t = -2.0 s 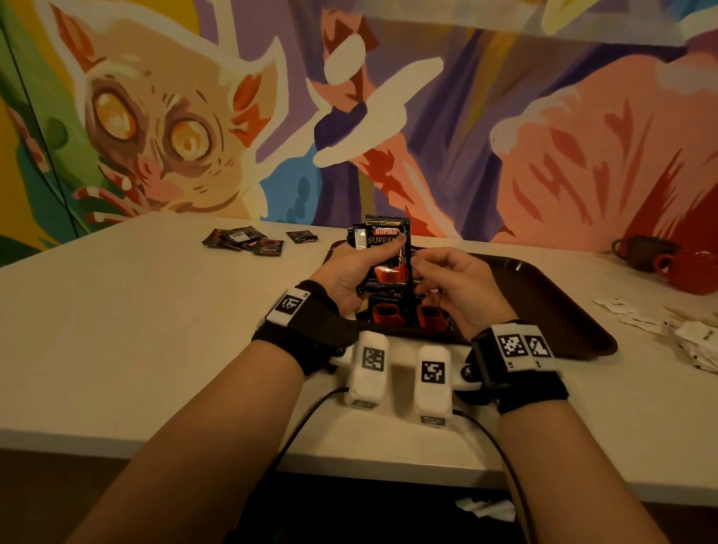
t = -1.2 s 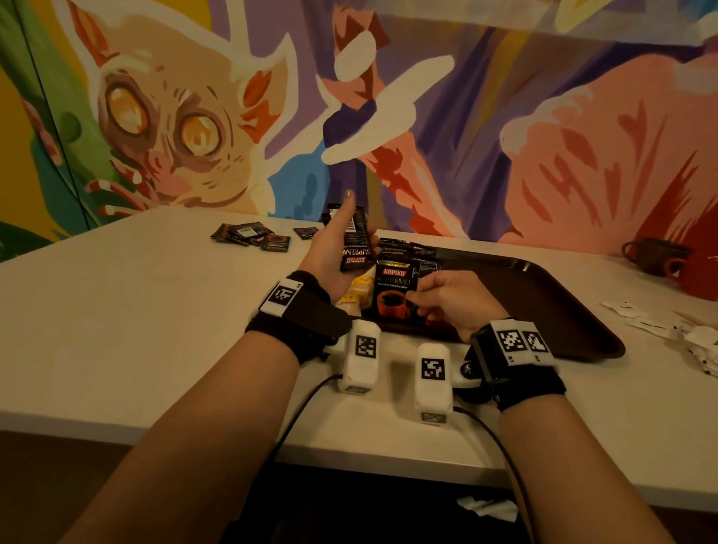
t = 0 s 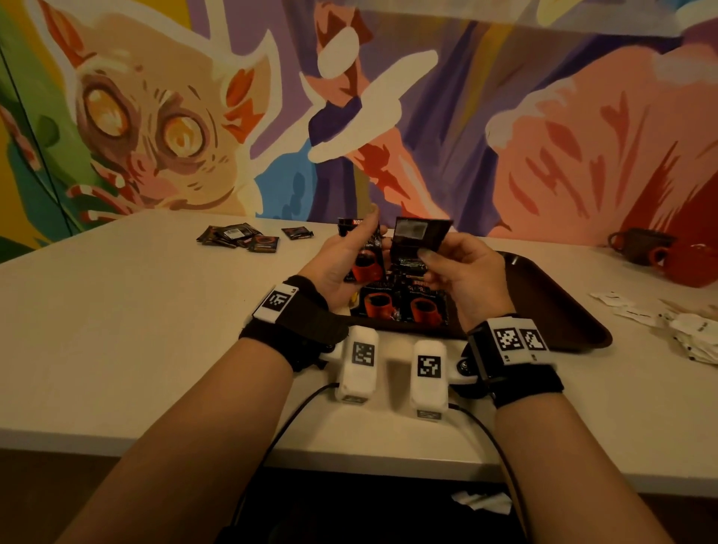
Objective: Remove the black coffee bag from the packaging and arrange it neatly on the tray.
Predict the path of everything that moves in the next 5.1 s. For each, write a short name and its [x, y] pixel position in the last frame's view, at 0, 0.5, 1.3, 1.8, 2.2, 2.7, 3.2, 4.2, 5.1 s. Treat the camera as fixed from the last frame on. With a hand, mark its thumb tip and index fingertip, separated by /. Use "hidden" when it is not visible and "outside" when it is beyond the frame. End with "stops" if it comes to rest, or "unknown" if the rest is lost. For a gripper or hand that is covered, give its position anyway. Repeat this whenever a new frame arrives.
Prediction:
black Kopiko coffee sachet: [417, 245] [412, 275] [458, 284] [434, 302] [422, 306] [422, 306] [422, 306] hidden hidden
black Kopiko coffee sachet: [363, 256] [363, 260] [390, 293] [376, 267] [374, 266] [382, 263] [421, 266] [426, 305] [427, 304]
black Kopiko coffee sachet: hidden hidden hidden hidden [370, 235] [367, 234] [376, 261] [383, 268] [388, 248]
left hand: [381, 212]/[395, 228] [390, 258]/[392, 247] [406, 283]/[417, 279] [389, 254]/[403, 251] [388, 252]/[398, 249] [395, 251]/[397, 245] [389, 248]/[399, 251] [392, 254]/[404, 256] [402, 246]/[405, 234]
right hand: [419, 254]/[428, 241] [439, 260]/[427, 247] [464, 281]/[465, 284] [446, 298]/[451, 297] [439, 293]/[440, 287] [403, 261]/[403, 262] [428, 268]/[430, 264] [439, 309]/[443, 310] [407, 253]/[398, 245]

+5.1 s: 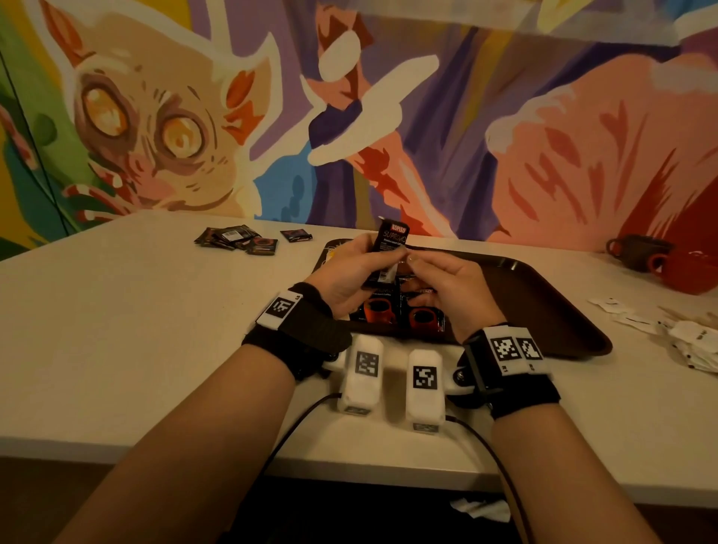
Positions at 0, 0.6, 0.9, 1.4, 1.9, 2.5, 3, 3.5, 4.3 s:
black Kopiko coffee sachet: [388, 252] [408, 265] [385, 294] [379, 299] stops
left hand: [403, 251]/[405, 238] [353, 213]/[366, 215] [333, 222]/[351, 216] [343, 240]/[358, 223] [375, 295]/[380, 253] [381, 280]/[389, 267] [343, 215]/[342, 237] [365, 203]/[367, 246] [371, 198]/[375, 244]
right hand: [408, 258]/[399, 250] [409, 269]/[405, 250] [392, 297]/[384, 281] [389, 309]/[384, 293] [410, 300]/[449, 282] [438, 299]/[423, 291] [460, 260]/[452, 264] [449, 231]/[441, 267] [433, 220]/[427, 260]

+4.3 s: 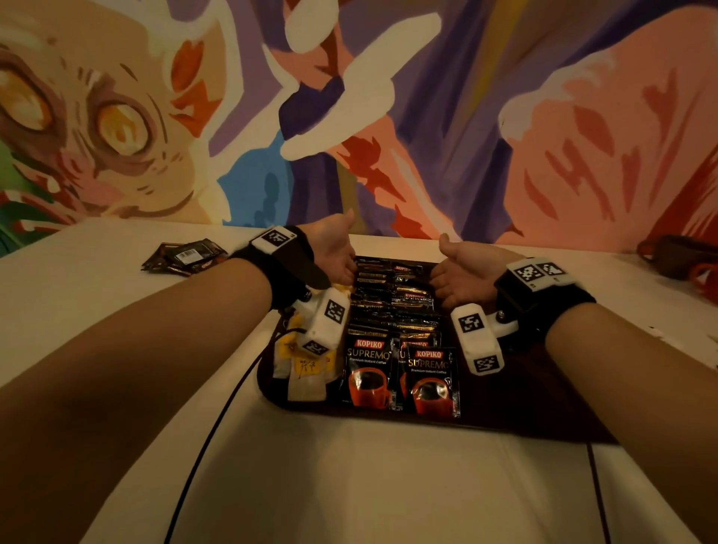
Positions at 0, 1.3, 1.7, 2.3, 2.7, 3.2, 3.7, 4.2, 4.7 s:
bunch of black coffee sachets: [186, 257] [218, 266] [221, 258] [225, 246] [243, 205] [298, 204] [374, 267] [371, 302] [371, 299]
left hand: [356, 212]/[362, 267] [214, 253]/[207, 235] unknown
right hand: [435, 238]/[427, 284] [245, 247]/[260, 252] unknown

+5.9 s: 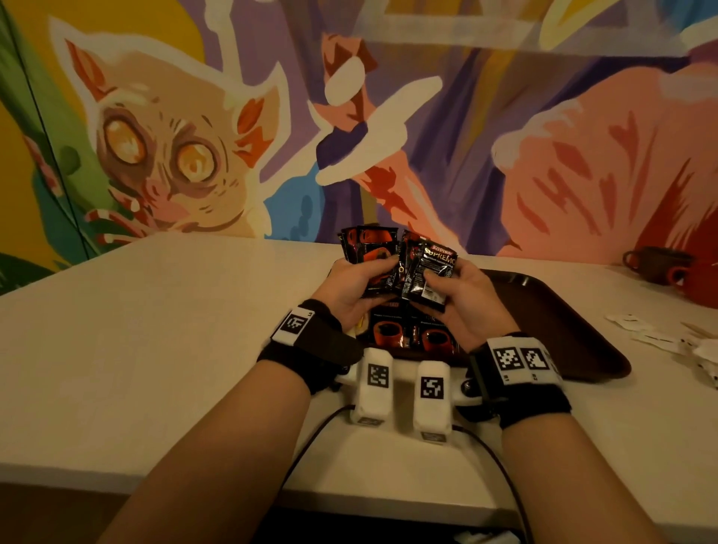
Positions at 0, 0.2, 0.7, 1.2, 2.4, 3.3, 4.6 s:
black Kopiko coffee sachet: hidden hidden hidden hidden hidden [446, 287] [427, 338]
left hand: [396, 261]/[398, 255] [392, 246]/[399, 248] [398, 265]/[401, 250] [405, 249]/[427, 258] [394, 256]/[410, 249] [422, 273]/[434, 273] [409, 275]/[413, 270]
right hand: [422, 274]/[424, 252] [428, 272]/[427, 249] [428, 273]/[427, 253] [411, 272]/[405, 246] [358, 298]/[394, 198] [450, 271]/[437, 271] [450, 301]/[461, 289]

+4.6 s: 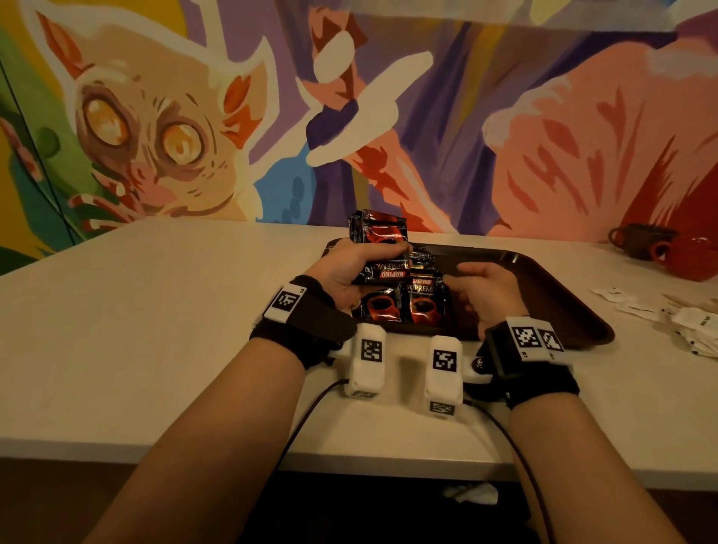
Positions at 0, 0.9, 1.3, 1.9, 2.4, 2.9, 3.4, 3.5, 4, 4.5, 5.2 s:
bunch of black coffee sachets: [374, 241] [347, 233] [334, 235] [333, 238] [351, 236] [352, 241] [372, 251] [369, 253] [351, 268] [353, 265] [346, 234]
black Kopiko coffee sachet: [387, 249] [408, 264] [395, 280] [376, 306] [376, 306] [376, 306] [376, 306] [376, 306] [376, 306] hidden hidden
black Kopiko coffee sachet: hidden hidden [342, 241] [339, 243] [372, 234] [399, 244] [407, 275] [413, 273] [413, 271] [389, 299] [381, 299]
black Kopiko coffee sachet: hidden hidden hidden hidden hidden hidden [375, 246] [372, 248] [352, 272] [354, 273] [362, 233]
left hand: [404, 250]/[407, 246] [368, 227]/[371, 228] [351, 245]/[356, 241] [349, 240]/[360, 237] [383, 239]/[389, 230] [367, 205]/[389, 222] [399, 259]/[404, 250] [397, 269]/[401, 252] [362, 273]/[371, 272] [366, 273]/[371, 266] [375, 233]/[371, 224]
right hand: [443, 276]/[453, 264] [422, 265]/[425, 238] [414, 269]/[409, 249] [401, 279]/[390, 248] [401, 253]/[397, 242] [411, 260]/[404, 242] [415, 254]/[420, 225] [416, 247]/[425, 223] [422, 259]/[429, 260] [403, 290]/[405, 284] [409, 260]/[406, 259]

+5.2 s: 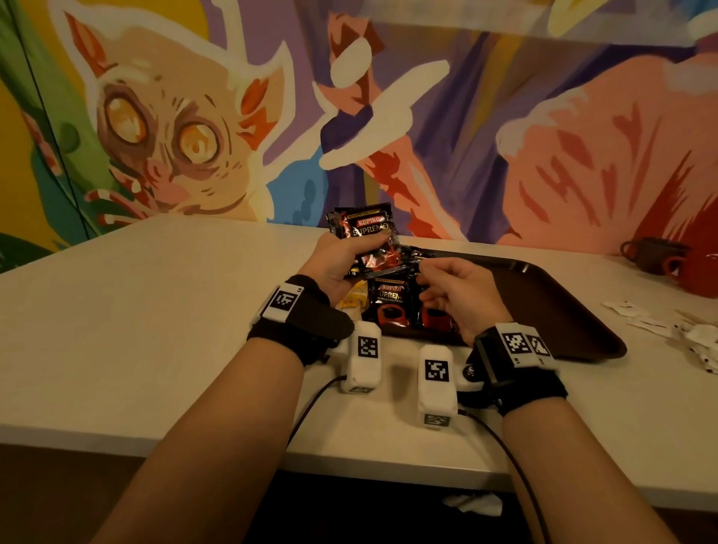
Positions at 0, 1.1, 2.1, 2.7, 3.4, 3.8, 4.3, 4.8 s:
bunch of black coffee sachets: [359, 238] [397, 286] [378, 250] [365, 233] [350, 241] [363, 256] [344, 242] [357, 240]
black Kopiko coffee sachet: [375, 238] [449, 305] [440, 304] [439, 313] stops
black Kopiko coffee sachet: hidden [400, 290] [382, 251] [395, 242] [433, 265] [434, 273] [401, 300] [398, 302]
left hand: [388, 238]/[384, 229] [420, 272]/[430, 283] [391, 247]/[405, 250] [392, 234]/[401, 228] [380, 273]/[374, 245] [391, 304]/[385, 273] [377, 246]/[368, 250] [349, 214]/[370, 223]
right hand: [421, 266]/[418, 265] [465, 297]/[468, 304] [461, 305]/[458, 297] [431, 253]/[424, 255] [445, 257]/[446, 241] [446, 264]/[447, 255] [415, 280]/[409, 276] [434, 269]/[433, 249]

